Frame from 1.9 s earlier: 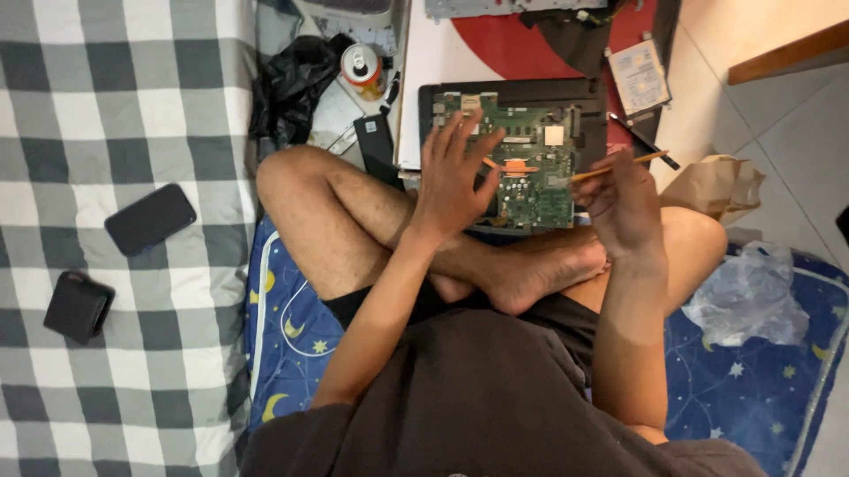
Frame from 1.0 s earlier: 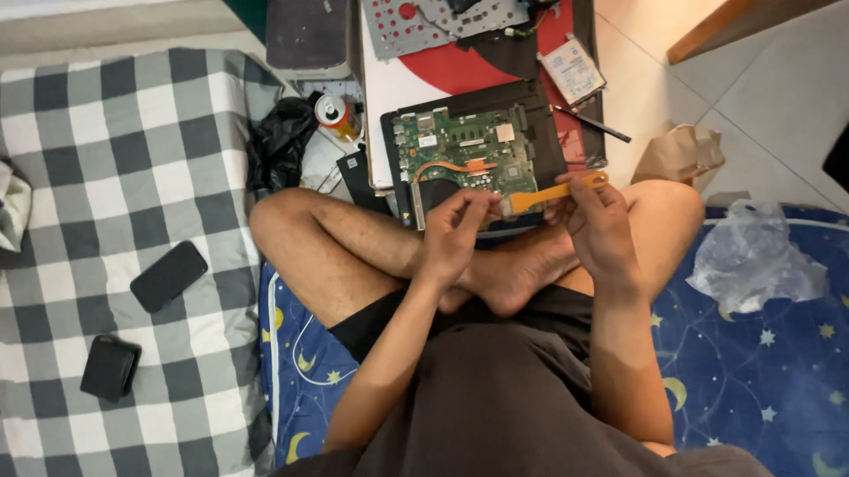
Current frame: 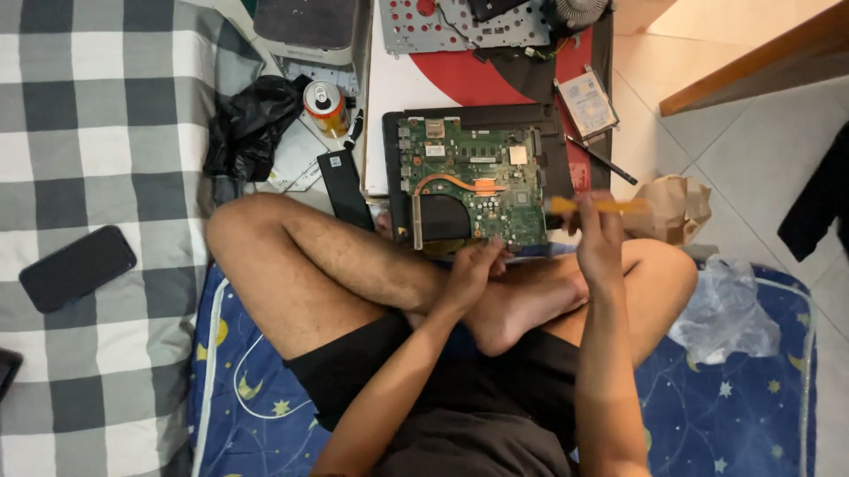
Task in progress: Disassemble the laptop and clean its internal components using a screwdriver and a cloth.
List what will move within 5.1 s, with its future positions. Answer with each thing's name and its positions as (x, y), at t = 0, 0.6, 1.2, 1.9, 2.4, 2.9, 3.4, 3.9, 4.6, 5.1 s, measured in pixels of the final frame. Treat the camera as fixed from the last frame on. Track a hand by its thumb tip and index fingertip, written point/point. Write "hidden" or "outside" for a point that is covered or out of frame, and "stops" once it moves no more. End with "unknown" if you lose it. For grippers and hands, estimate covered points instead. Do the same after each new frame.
small orange-handled brush: (597, 205) (578, 147) (577, 145) (576, 143) (580, 143) (573, 147) (571, 147) (572, 125) (558, 172) (541, 178)
right hand: (586, 196)/(576, 201) (571, 138)/(555, 154) (571, 142)/(550, 155) (566, 135)/(546, 144) (567, 134)/(545, 149) (560, 139)/(542, 163) (558, 141)/(545, 163) (558, 111)/(545, 121) (530, 169)/(525, 180) (506, 188)/(514, 184)

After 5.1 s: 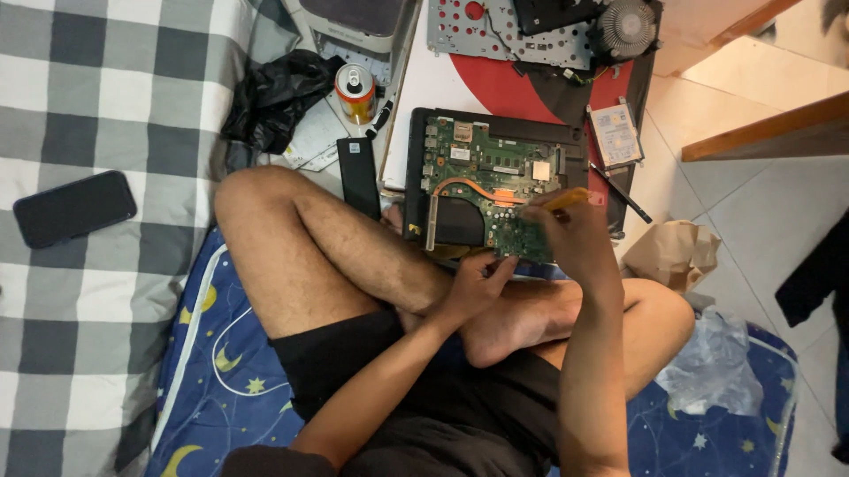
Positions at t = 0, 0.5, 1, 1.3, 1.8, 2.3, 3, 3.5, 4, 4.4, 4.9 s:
small orange-handled brush: (556, 203) (557, 205) (576, 213) (580, 222) (564, 239) (580, 229) (562, 233) (538, 240) (554, 219) (550, 223) (587, 211)
right hand: (520, 207)/(527, 204) (527, 210)/(534, 222) (548, 215)/(546, 217) (552, 223)/(549, 226) (529, 241)/(532, 245) (544, 225)/(548, 227) (533, 230)/(534, 230) (505, 241)/(505, 240) (533, 212)/(534, 217) (520, 220)/(520, 220) (558, 207)/(557, 205)

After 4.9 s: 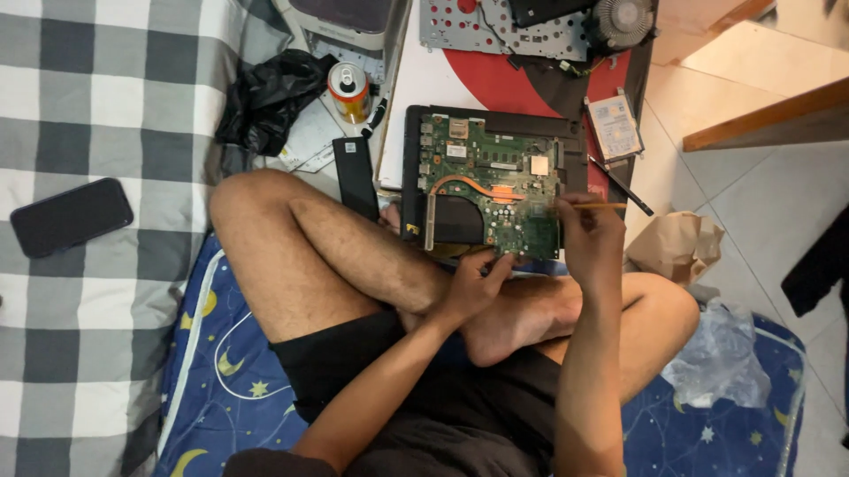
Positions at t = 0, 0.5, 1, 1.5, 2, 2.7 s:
small orange-handled brush: (588, 205) (562, 214) (567, 205) (572, 195) (560, 206) (554, 210)
right hand: (559, 202)/(557, 200) (530, 221)/(530, 214) (543, 209)/(546, 206) (543, 197)/(543, 191) (534, 209)/(535, 203) (523, 209)/(526, 203)

